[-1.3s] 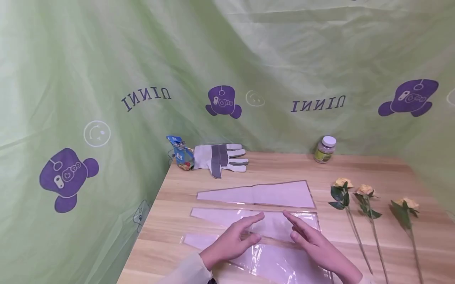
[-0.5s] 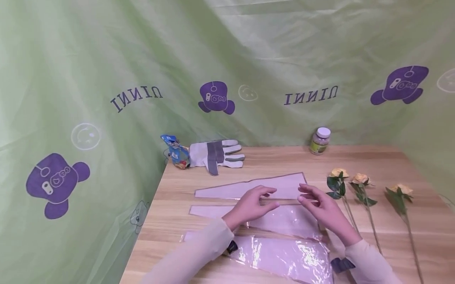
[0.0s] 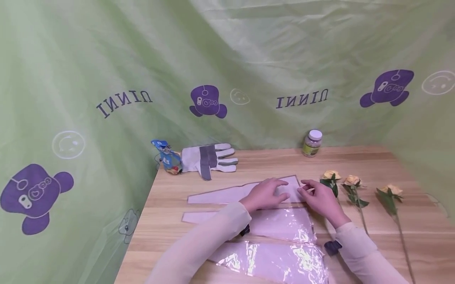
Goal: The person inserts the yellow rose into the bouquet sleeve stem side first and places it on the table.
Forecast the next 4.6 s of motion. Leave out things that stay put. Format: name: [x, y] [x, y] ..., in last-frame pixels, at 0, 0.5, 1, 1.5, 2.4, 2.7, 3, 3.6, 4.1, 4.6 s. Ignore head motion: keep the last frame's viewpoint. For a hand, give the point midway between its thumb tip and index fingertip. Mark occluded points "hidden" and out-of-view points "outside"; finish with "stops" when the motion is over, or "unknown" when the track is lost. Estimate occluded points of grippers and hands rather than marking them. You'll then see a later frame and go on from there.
clear pink bouquet sleeve: [243, 192] [243, 184] [239, 183] [236, 182] [242, 186] stops
yellow rose: [333, 186] [333, 186] [333, 186] [333, 186] [333, 186] [333, 186] [333, 186] [333, 186] [334, 199] [336, 163]
left hand: [290, 190] [289, 197] [288, 199] [288, 199] [287, 186] stops
right hand: [302, 186] [300, 195] [294, 194] [294, 180] [292, 189] [290, 190] [292, 188] [342, 191] [336, 196] [347, 163]

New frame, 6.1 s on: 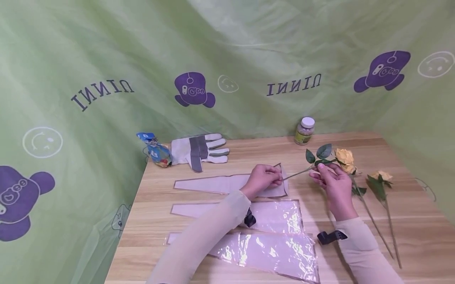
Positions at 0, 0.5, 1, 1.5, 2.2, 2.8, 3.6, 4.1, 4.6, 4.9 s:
yellow rose: [311, 168] [302, 171] [288, 172] [283, 171] [282, 170] [260, 177] [240, 180] [235, 179] stops
left hand: [282, 176] [283, 174] [284, 171] [283, 168] [284, 167] [288, 171] [292, 172] [279, 171] [270, 184] [264, 194]
right hand: [322, 166] [312, 170] [300, 174] [295, 174] [313, 164] [297, 173] [287, 180] [291, 177] [293, 177] [301, 192]

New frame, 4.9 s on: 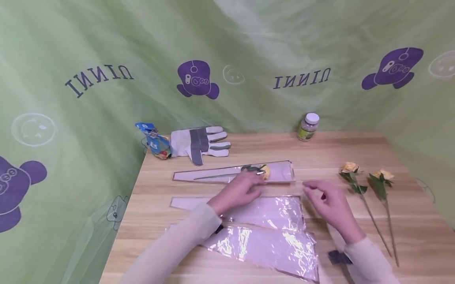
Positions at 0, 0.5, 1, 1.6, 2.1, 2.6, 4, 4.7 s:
clear pink bouquet sleeve: [246, 211] [245, 202] [241, 200] [235, 203] [238, 206] [238, 206] [234, 205] [232, 209]
left hand: [266, 190] [260, 219] [261, 219] [275, 210] [288, 198] [283, 208] [281, 209] [284, 201]
right hand: [304, 189] [291, 213] [301, 206] [296, 203] [292, 204] [298, 205] [296, 210] [285, 208]

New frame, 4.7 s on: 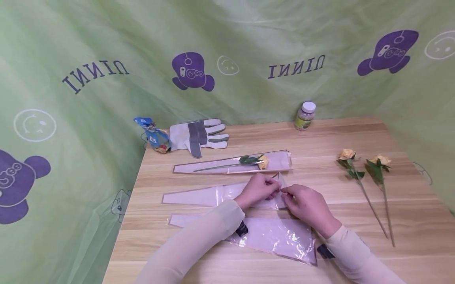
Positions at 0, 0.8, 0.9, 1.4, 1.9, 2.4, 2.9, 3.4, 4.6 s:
yellow rose: [360, 181] [360, 181] [360, 181] [360, 181] [348, 176] [333, 168] [325, 169] [327, 167] [295, 177]
right hand: [283, 195] [287, 201] [295, 197] [360, 177] [349, 170] [342, 164] [333, 167] [337, 165] [309, 176]

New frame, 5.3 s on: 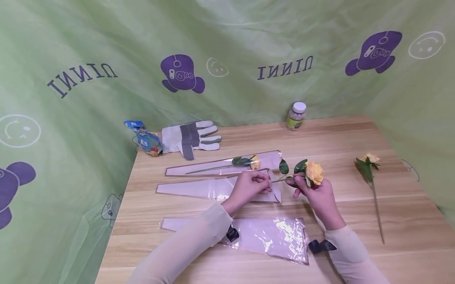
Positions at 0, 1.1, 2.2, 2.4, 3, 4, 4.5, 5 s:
clear pink bouquet sleeve: [220, 189] [222, 187] [223, 187] [222, 187] [221, 186] [220, 186] [229, 185] [229, 185]
clear pink bouquet sleeve: [240, 234] [240, 234] [240, 234] [240, 234] [240, 234] [240, 234] [240, 234] [230, 216]
yellow rose: [280, 179] hidden [245, 181] [241, 181] hidden [228, 183] stops
left hand: [272, 183] [273, 186] [277, 183] [277, 182] [281, 183] [261, 181] [261, 214] [250, 234]

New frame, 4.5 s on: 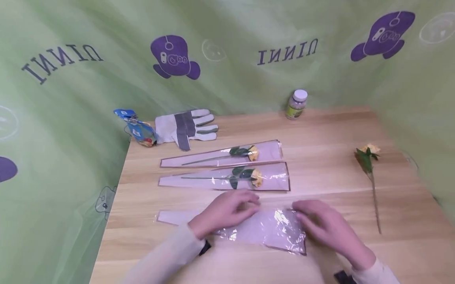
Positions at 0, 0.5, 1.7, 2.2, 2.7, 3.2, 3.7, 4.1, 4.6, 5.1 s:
clear pink bouquet sleeve: [236, 229] [228, 209] [222, 210] [217, 209] stops
yellow rose: [373, 177] [373, 177] [373, 177] [373, 177] [373, 177] [370, 178] [347, 171] [342, 181] [333, 195] [321, 195]
left hand: [260, 207] [248, 226] [267, 216] [276, 203] [273, 204] [274, 204] [275, 202] [279, 203] stops
right hand: [295, 210] [283, 215] [284, 215] [276, 219] [377, 167] [371, 171] [356, 160] [360, 177] [348, 193] [336, 193]

